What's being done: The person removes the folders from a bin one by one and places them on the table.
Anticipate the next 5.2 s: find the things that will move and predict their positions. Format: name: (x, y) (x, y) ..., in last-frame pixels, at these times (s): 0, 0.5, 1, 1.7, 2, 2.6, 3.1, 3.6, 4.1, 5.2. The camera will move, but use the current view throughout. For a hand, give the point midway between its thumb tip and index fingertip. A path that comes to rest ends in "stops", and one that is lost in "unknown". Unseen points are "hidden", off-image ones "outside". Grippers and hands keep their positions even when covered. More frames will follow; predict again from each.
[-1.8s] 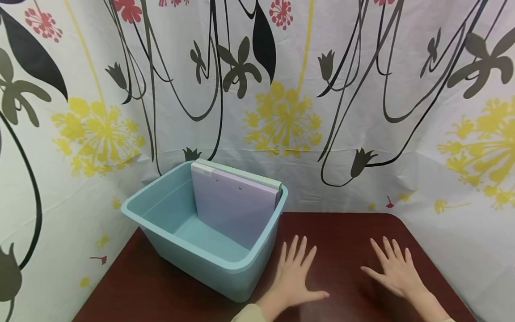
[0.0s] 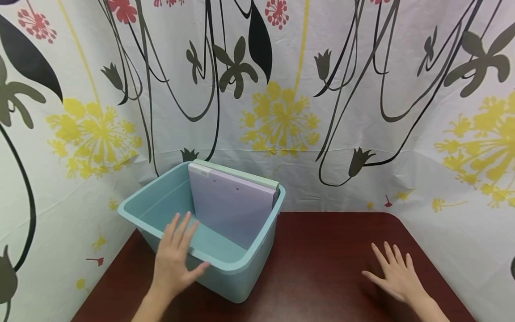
left hand: (208, 240) (170, 231) (156, 226) (150, 224) (150, 225) unknown

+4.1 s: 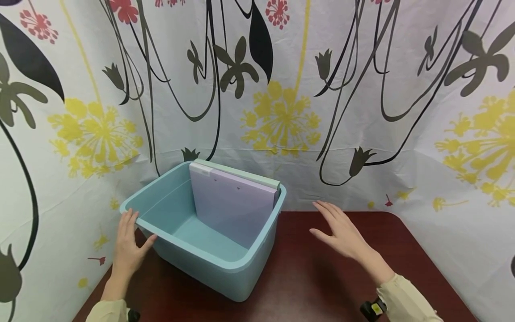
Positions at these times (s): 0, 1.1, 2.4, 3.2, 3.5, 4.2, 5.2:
purple folder: (232, 207) (232, 207) (232, 207) (231, 206) (230, 207) (229, 208) (220, 199)
right hand: (316, 217) (281, 195) (253, 189) (252, 191) (249, 191) (248, 190) (254, 183)

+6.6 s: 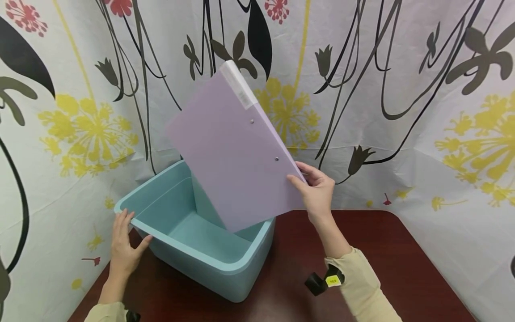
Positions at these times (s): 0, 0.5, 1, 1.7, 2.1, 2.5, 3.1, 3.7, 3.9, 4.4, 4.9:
purple folder: (233, 152) (251, 142) (275, 141) (318, 138) (336, 143) (349, 152) (351, 168) (339, 191) (336, 195) (333, 211) (329, 223)
right hand: (296, 170) (318, 167) (338, 172) (380, 179) (399, 188) (410, 198) (411, 211) (396, 222) (392, 225) (386, 234) (381, 242)

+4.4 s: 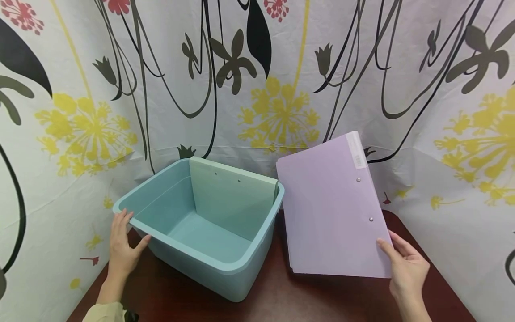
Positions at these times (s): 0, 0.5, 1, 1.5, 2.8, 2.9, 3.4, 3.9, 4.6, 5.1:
purple folder: (332, 210) (328, 223) (325, 229) (322, 232) (318, 242) (318, 243) (318, 246) (316, 248) stops
right hand: (386, 233) (381, 242) (377, 249) (373, 250) (364, 255) (363, 255) (366, 261) (366, 262) (362, 265) (362, 269)

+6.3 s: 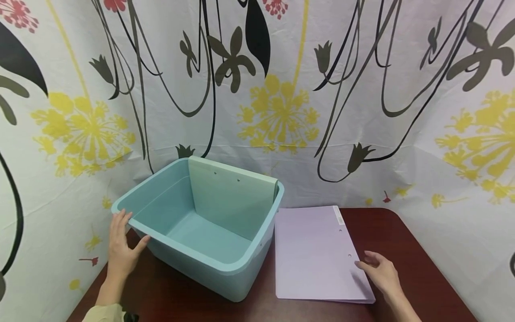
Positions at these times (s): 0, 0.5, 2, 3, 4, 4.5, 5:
right hand: (366, 258) (357, 238) (307, 191) (283, 174) (268, 173) (264, 177) (260, 181)

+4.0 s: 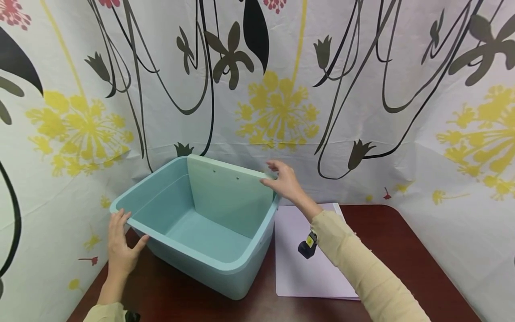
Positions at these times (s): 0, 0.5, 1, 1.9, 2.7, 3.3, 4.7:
light green folder: (231, 197) (231, 197) (230, 198) (232, 191) (228, 172) (229, 152) (303, 128)
right hand: (268, 171) (263, 176) (259, 179) (265, 173) (274, 162) (288, 154) (380, 169)

